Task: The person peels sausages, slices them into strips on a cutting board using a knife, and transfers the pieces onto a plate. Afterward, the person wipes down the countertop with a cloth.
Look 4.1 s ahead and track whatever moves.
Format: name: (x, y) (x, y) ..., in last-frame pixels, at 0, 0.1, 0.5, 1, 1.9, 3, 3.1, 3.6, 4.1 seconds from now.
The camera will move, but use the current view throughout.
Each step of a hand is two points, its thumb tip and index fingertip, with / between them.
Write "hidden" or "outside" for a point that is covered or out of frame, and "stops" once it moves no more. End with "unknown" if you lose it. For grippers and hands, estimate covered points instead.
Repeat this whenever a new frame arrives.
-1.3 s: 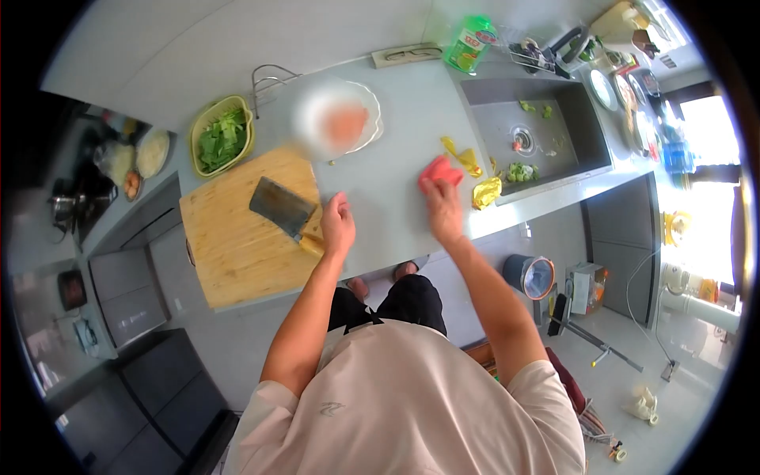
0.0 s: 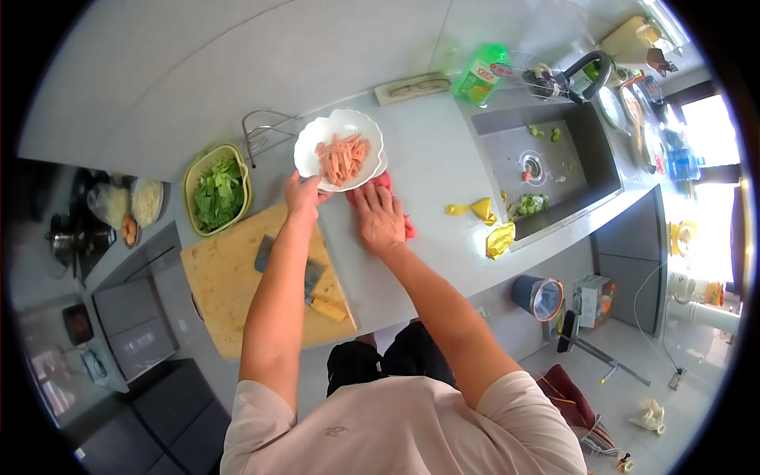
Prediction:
red cloth: (384, 199) (398, 182) (417, 190) (481, 163) (499, 203) (480, 224) stops
white scalloped plate of sausage strips: (340, 150) (340, 151) (345, 172) (352, 173) stops
left hand: (319, 176)/(313, 166) (321, 178)/(314, 168) (327, 199)/(319, 189) (375, 243)/(352, 224) (445, 263)/(447, 247) (617, 223)/(618, 212) (621, 218)/(623, 208) (645, 188)/(644, 182) (645, 154)/(639, 148)
right hand: (365, 212)/(359, 187) (389, 202)/(384, 177) (421, 214)/(409, 194) (494, 192)/(487, 169) (516, 223)/(517, 212) (634, 240)/(635, 233) (637, 236)/(638, 230) (654, 207)/(652, 202) (662, 167)/(661, 162)

